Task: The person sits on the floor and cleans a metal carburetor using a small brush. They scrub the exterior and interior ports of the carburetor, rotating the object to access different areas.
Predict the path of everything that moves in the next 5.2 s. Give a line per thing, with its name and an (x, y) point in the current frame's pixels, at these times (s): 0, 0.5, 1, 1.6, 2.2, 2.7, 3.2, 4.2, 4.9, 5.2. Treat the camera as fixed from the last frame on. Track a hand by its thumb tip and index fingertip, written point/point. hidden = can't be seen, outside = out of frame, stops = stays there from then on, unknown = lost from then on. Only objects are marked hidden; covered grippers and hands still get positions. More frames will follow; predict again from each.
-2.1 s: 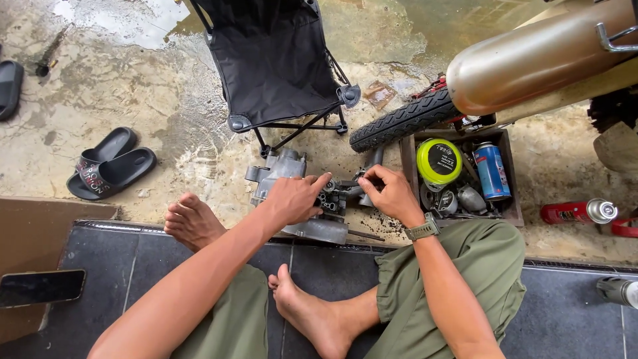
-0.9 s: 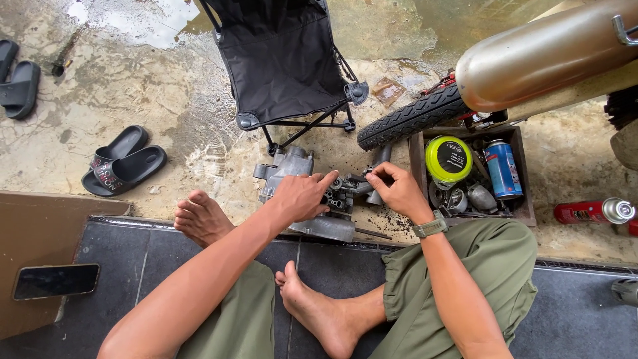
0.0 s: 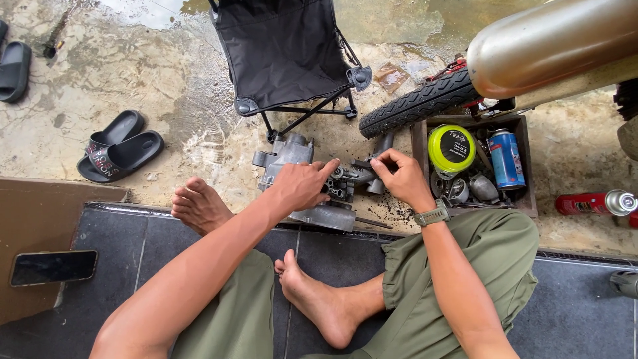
small dark cleaning brush: (379, 166) (379, 165) (377, 167) (379, 164) (376, 186) (372, 188) (368, 187) (370, 185) (374, 185) (367, 186)
right hand: (374, 160)/(375, 164) (372, 163)/(373, 167) (371, 164)/(371, 167) (373, 159)/(377, 163) (373, 189)/(374, 186) (375, 194)/(376, 192) (369, 191)/(369, 190) (369, 190)/(371, 188) (374, 191)/(373, 186) (366, 192)/(366, 188)

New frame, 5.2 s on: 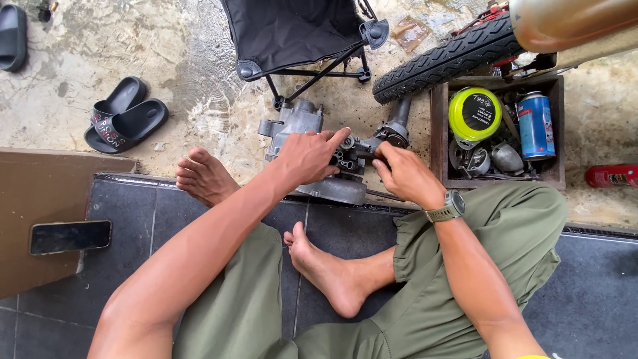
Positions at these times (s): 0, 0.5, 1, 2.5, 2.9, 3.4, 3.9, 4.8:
small dark cleaning brush: (379, 157) (384, 157) (383, 155) (387, 133) (384, 138) (391, 130) (392, 130) (366, 150)
right hand: (378, 163)/(377, 159) (383, 163)/(384, 161) (382, 160)/(380, 155) (380, 135)/(376, 133) (374, 140)/(372, 140) (381, 132)/(382, 131) (386, 130)/(385, 123) (362, 148)/(362, 149)

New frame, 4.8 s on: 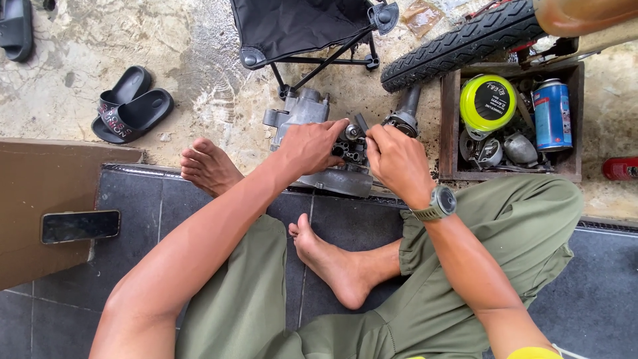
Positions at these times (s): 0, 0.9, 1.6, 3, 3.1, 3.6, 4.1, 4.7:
small dark cleaning brush: (373, 142) (376, 157) (363, 154) (381, 159) (377, 159) (362, 152) (387, 158) (375, 154)
left hand: (340, 164)/(344, 124) (341, 163)/(344, 123) (341, 162)/(337, 124) (342, 164)/(339, 125) (342, 164)/(339, 125) (343, 163)/(337, 112) (343, 164)/(335, 110) (342, 164)/(345, 123)
right hand: (369, 139)/(368, 141) (370, 154)/(372, 154) (358, 157)/(363, 162) (380, 164)/(378, 158) (378, 167)/(373, 159) (365, 158)/(363, 159) (388, 159)/(386, 155) (371, 157)/(364, 153)

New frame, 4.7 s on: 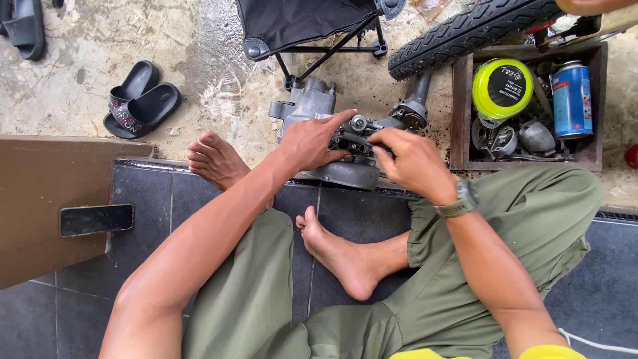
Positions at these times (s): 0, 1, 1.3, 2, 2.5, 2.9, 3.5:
small dark cleaning brush: (381, 146) (381, 147) (379, 142) (395, 146) (419, 145) (399, 147) (389, 144)
left hand: (347, 156)/(351, 114) (348, 156)/(351, 113) (347, 157)/(351, 114) (335, 155)/(351, 114) (332, 154)/(350, 114) (343, 160)/(352, 115) (343, 157)/(353, 113)
right hand: (377, 149)/(369, 145) (387, 152)/(383, 152) (381, 144)/(376, 148) (395, 148)/(390, 148) (415, 146)/(407, 145) (393, 155)/(391, 147) (383, 151)/(380, 158)

